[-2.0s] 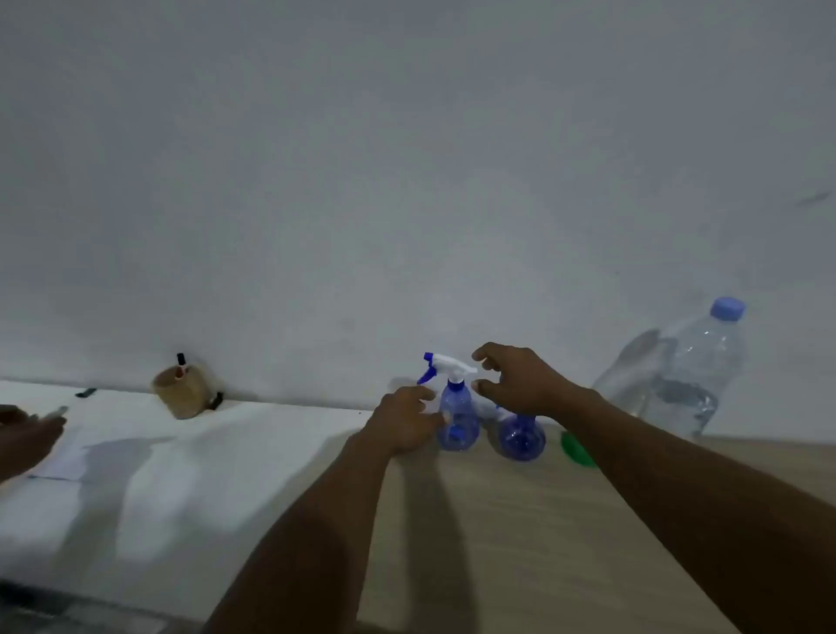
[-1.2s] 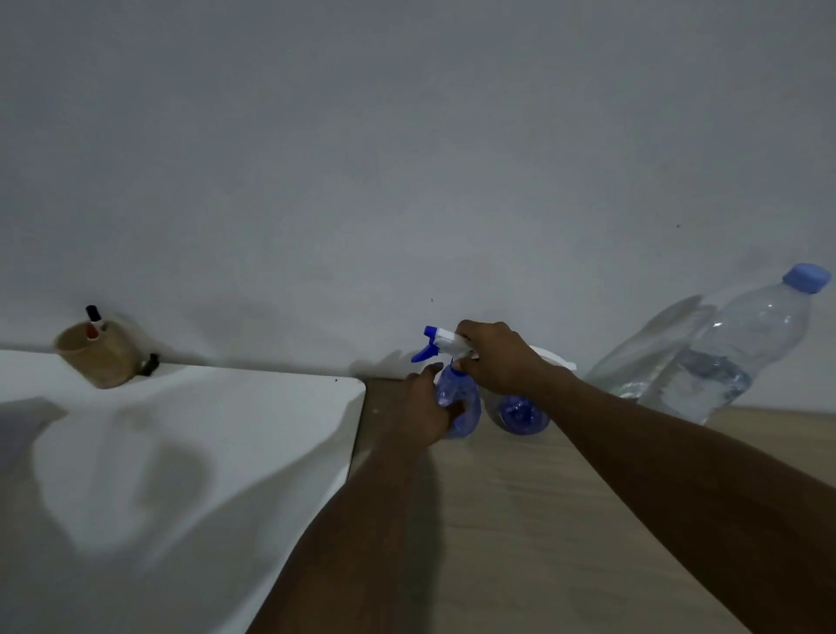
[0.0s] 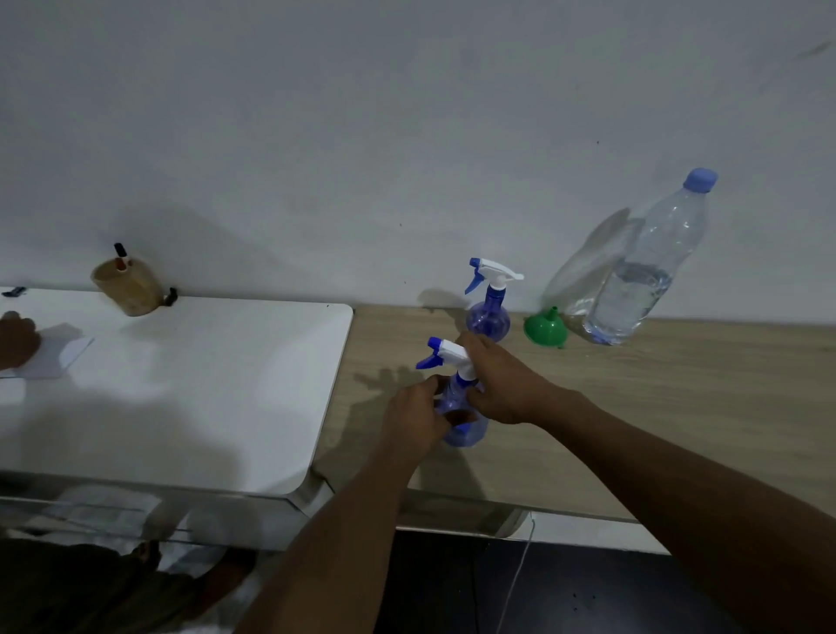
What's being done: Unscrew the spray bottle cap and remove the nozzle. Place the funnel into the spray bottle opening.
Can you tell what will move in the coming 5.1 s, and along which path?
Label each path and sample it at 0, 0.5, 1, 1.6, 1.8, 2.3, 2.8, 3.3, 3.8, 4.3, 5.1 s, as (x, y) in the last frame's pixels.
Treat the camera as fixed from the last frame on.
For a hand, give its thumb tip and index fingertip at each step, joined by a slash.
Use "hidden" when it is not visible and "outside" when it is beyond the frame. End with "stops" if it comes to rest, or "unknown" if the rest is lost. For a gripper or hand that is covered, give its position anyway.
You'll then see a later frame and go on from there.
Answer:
light blue conical spray bottle: (462, 416) (465, 417) (464, 417) (466, 416) (467, 417) (472, 412) (474, 410) (474, 408) (479, 381) (489, 361) (473, 382)
white and blue spray nozzle with tube: (449, 353) (454, 351) (454, 358) (455, 357) (459, 358) (489, 305) (549, 332) (522, 457) (530, 455) stops
green funnel: (546, 328) (546, 328) (546, 328) (546, 328) (546, 328) (546, 328) (546, 328) (546, 328) (546, 328) (539, 324) (524, 319)
left hand: (476, 414)/(454, 389) (477, 417)/(455, 391) (476, 417)/(455, 392) (477, 419)/(457, 393) (479, 420)/(459, 396) (487, 421)/(464, 394) (484, 419)/(462, 392) (485, 418)/(463, 390) (487, 390)/(468, 367) (497, 365)/(478, 340) (480, 389)/(460, 363)
right hand: (463, 389)/(459, 360) (456, 383)/(467, 355) (466, 385)/(462, 360) (467, 387)/(459, 352) (468, 386)/(467, 357) (493, 333)/(496, 318) (559, 348)/(548, 333) (532, 473)/(522, 437) (535, 356)/(548, 331) (542, 344)/(544, 315) (515, 327)/(522, 292)

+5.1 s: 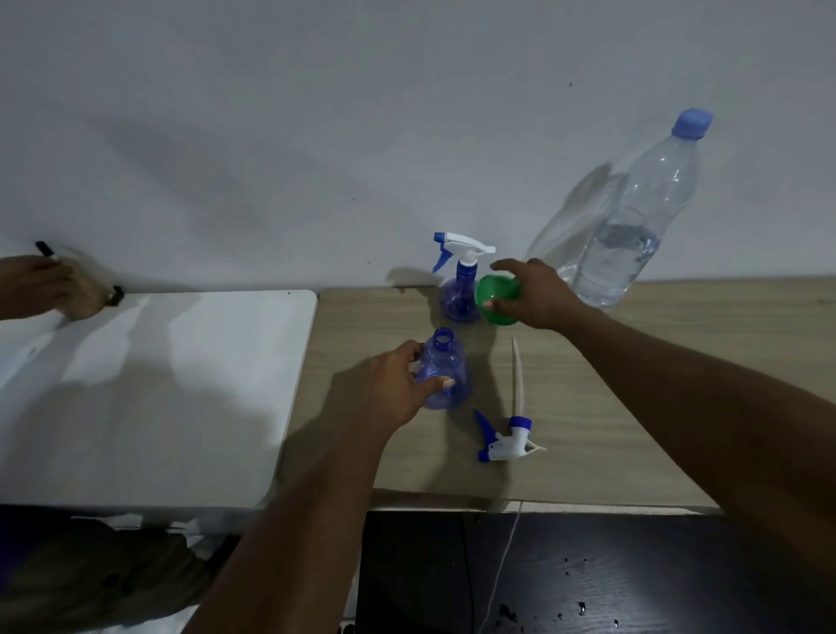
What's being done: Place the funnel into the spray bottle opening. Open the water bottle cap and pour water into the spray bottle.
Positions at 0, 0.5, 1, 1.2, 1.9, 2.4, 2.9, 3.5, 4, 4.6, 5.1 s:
light blue conical spray bottle: (443, 373) (406, 415) (408, 420) (413, 420) (424, 421) (425, 422) (444, 398) stops
green funnel: (496, 298) (453, 350) (432, 326) (419, 327) (424, 357) stops
large clear water bottle: (637, 217) (637, 217) (637, 217) (637, 217) (637, 217) (637, 217) (637, 217) (637, 217) (637, 284) (603, 338) (609, 336)
blue water bottle cap: (692, 124) (692, 124) (692, 124) (692, 124) (692, 124) (692, 124) (692, 124) (689, 126) (696, 178) (685, 239) (694, 231)
left hand: (449, 382)/(428, 353) (417, 420)/(394, 384) (421, 423)/(394, 390) (426, 423)/(401, 391) (438, 419)/(419, 388) (441, 428)/(401, 388) (511, 447)/(481, 460) (721, 229)/(634, 204) (721, 266)/(623, 227) (675, 342)/(607, 275) (683, 340)/(614, 271)
right hand: (487, 308)/(495, 267) (447, 341)/(463, 327) (435, 342)/(463, 332) (421, 352)/(454, 336) (435, 390)/(454, 358) (451, 411)/(459, 323) (579, 346)/(589, 334) (667, 137)/(675, 117) (669, 175)/(692, 169) (651, 257)/(666, 240) (665, 252)/(684, 218)

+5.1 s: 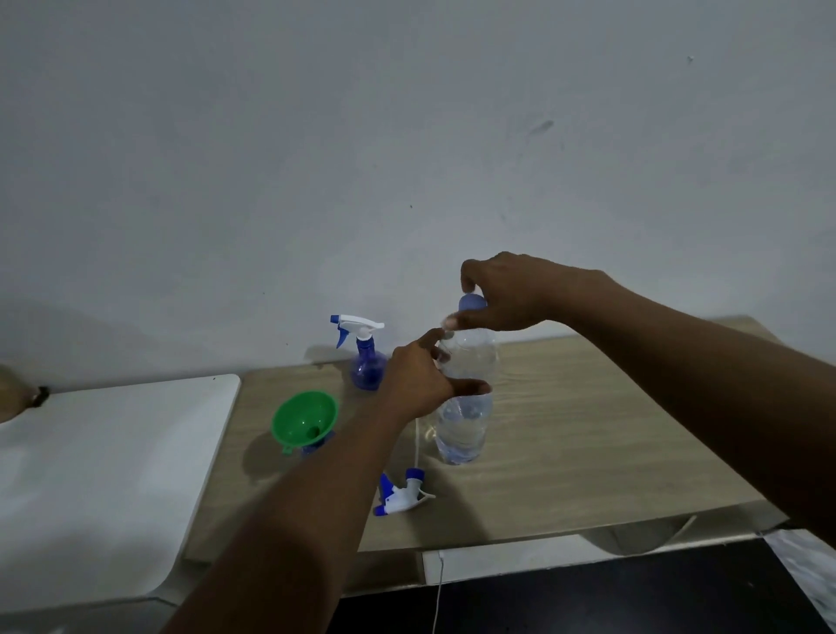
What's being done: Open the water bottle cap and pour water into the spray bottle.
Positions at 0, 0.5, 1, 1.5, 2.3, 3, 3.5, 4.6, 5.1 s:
light blue conical spray bottle: (315, 447) (315, 447) (315, 447) (315, 447) (315, 447) (306, 476) stops
large clear water bottle: (466, 387) (465, 382) (467, 377) (467, 381) (454, 371) (424, 417) (459, 414) (458, 417) (452, 418)
blue water bottle cap: (473, 303) (498, 281) (523, 454) (520, 464) stops
left hand: (491, 381)/(452, 335) (490, 387)/(452, 335) (492, 386)/(453, 338) (495, 388)/(453, 341) (358, 298)/(355, 310) (316, 485)/(296, 436) (343, 473)/(323, 444) (341, 474)/(324, 443) (343, 473)/(330, 440)
right hand: (451, 319)/(470, 295) (496, 300)/(486, 276) (524, 464)/(522, 449) (495, 450)/(496, 392) (427, 382)/(447, 352) (398, 432)/(399, 396) (428, 435)/(428, 397) stops

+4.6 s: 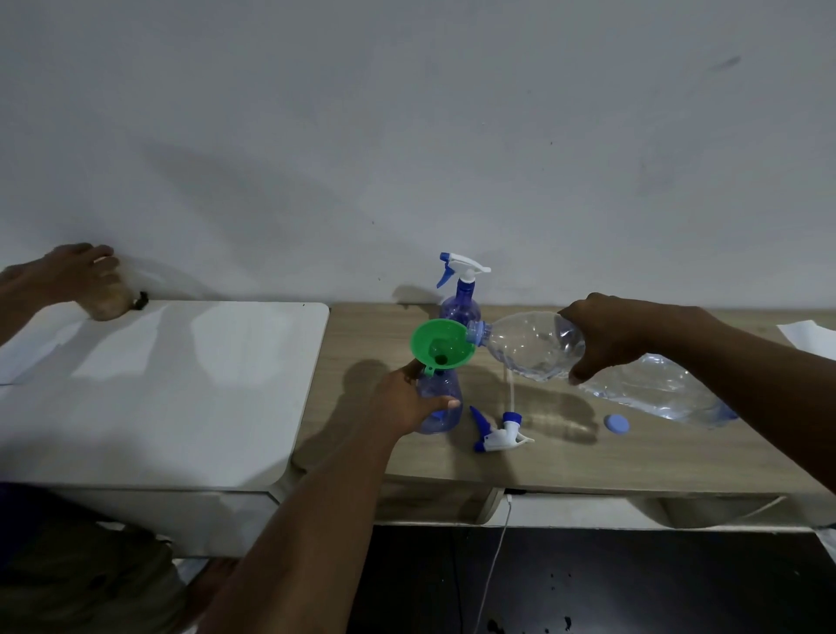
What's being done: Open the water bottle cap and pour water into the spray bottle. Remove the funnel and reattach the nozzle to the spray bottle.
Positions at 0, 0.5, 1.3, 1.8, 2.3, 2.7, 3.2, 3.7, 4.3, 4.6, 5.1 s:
green funnel: (443, 344) (443, 344) (443, 344) (443, 344) (443, 344) (443, 344) (443, 344) (443, 344) (464, 338) (517, 381) (523, 439)
large clear water bottle: (594, 363) (589, 363) (588, 358) (587, 358) (574, 357) (576, 327) (586, 335) stops
left hand: (458, 404)/(438, 374) (462, 404)/(441, 372) (458, 404)/(439, 369) (456, 403)/(440, 370) (458, 404)/(438, 370) (459, 402)/(438, 369) (461, 402)/(437, 373) (440, 404)/(434, 382) (463, 404)/(442, 364) stops
right hand: (566, 380)/(562, 341) (565, 379)/(561, 339) (565, 377)/(563, 335) (563, 376)/(561, 335) (551, 378)/(554, 339) (550, 340)/(570, 312) (557, 336)/(588, 318) (475, 387)/(508, 334) (468, 372)/(456, 309) (506, 412)/(530, 370) (506, 456)/(541, 434)

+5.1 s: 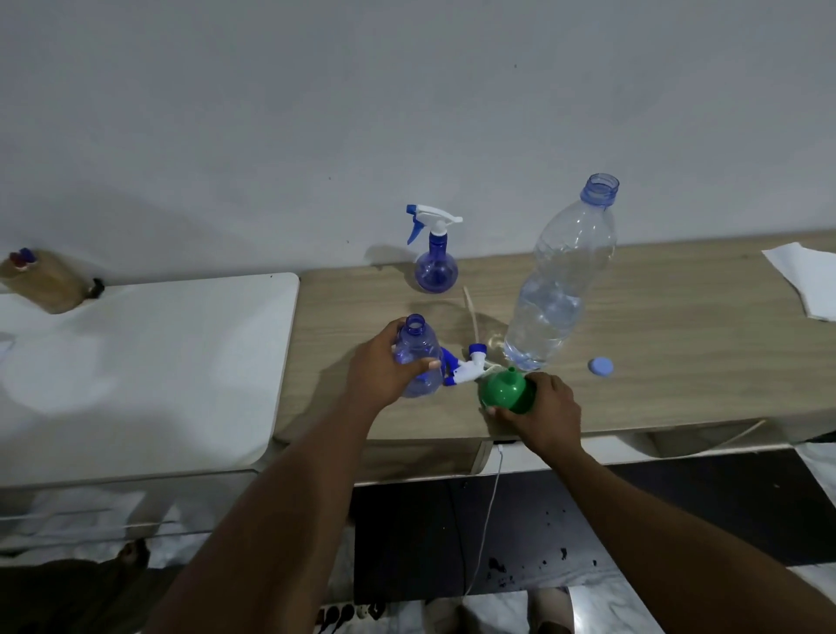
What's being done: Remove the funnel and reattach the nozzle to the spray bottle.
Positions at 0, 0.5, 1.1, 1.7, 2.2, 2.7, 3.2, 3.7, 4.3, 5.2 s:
white and blue spray nozzle with tube: (469, 370) (459, 371) (448, 349) (442, 189) (421, 166) (414, 173) (384, 302) (384, 298) (394, 298) (404, 302)
left hand: (438, 363)/(417, 325) (436, 366)/(412, 325) (428, 373)/(403, 331) (436, 365)/(414, 327) (440, 362)/(416, 326) (439, 363)/(416, 324) (433, 357)/(413, 332) (430, 357)/(414, 344) (437, 360)/(421, 344) (450, 371)/(428, 342)
right hand: (489, 410)/(524, 384) (465, 388)/(461, 350) (460, 372)/(452, 345) (447, 219)/(455, 210) (429, 201)/(435, 183) (424, 207)/(430, 191) (407, 325)/(405, 312) (399, 331)/(404, 303) (401, 332)/(412, 305) (408, 329)/(418, 308)

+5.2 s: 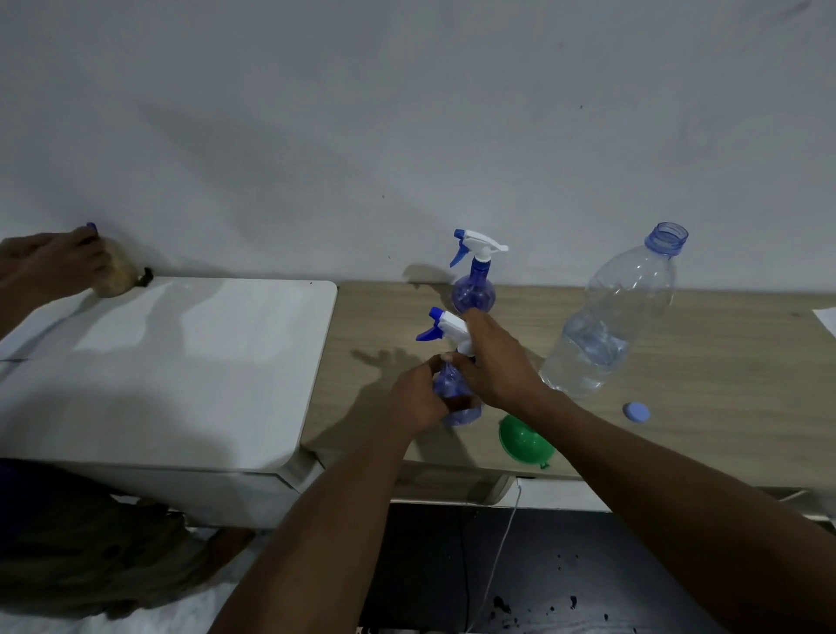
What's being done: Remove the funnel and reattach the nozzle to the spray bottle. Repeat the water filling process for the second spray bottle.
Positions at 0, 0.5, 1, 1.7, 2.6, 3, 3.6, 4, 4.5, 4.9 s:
light blue conical spray bottle: (457, 393) (452, 450) (461, 507) (469, 541) (412, 299) (406, 292) stops
white and blue spray nozzle with tube: (452, 328) (480, 348) (477, 398) (465, 419) (405, 226) (396, 235) stops
round dark blue spray bottle: (473, 289) (473, 289) (473, 289) (473, 289) (473, 289) (473, 289) (473, 289) (475, 300) (459, 352) (443, 409)
left hand: (486, 401)/(465, 368) (455, 452)/(448, 440) (467, 494)/(448, 494) (466, 526)/(451, 529) (418, 292)/(400, 294) (404, 288)/(396, 286) (415, 303)/(401, 290) (454, 337)/(442, 316) (476, 374)/(460, 349) (457, 427)/(446, 392)
right hand: (449, 354)/(461, 333) (461, 352)/(465, 348) (463, 385)/(453, 398) (451, 414)/(442, 413) (411, 240)/(421, 243) (407, 242)/(410, 245) (459, 216)/(468, 199) (481, 278)/(485, 261) (466, 321)/(471, 306) (436, 386)/(446, 362)

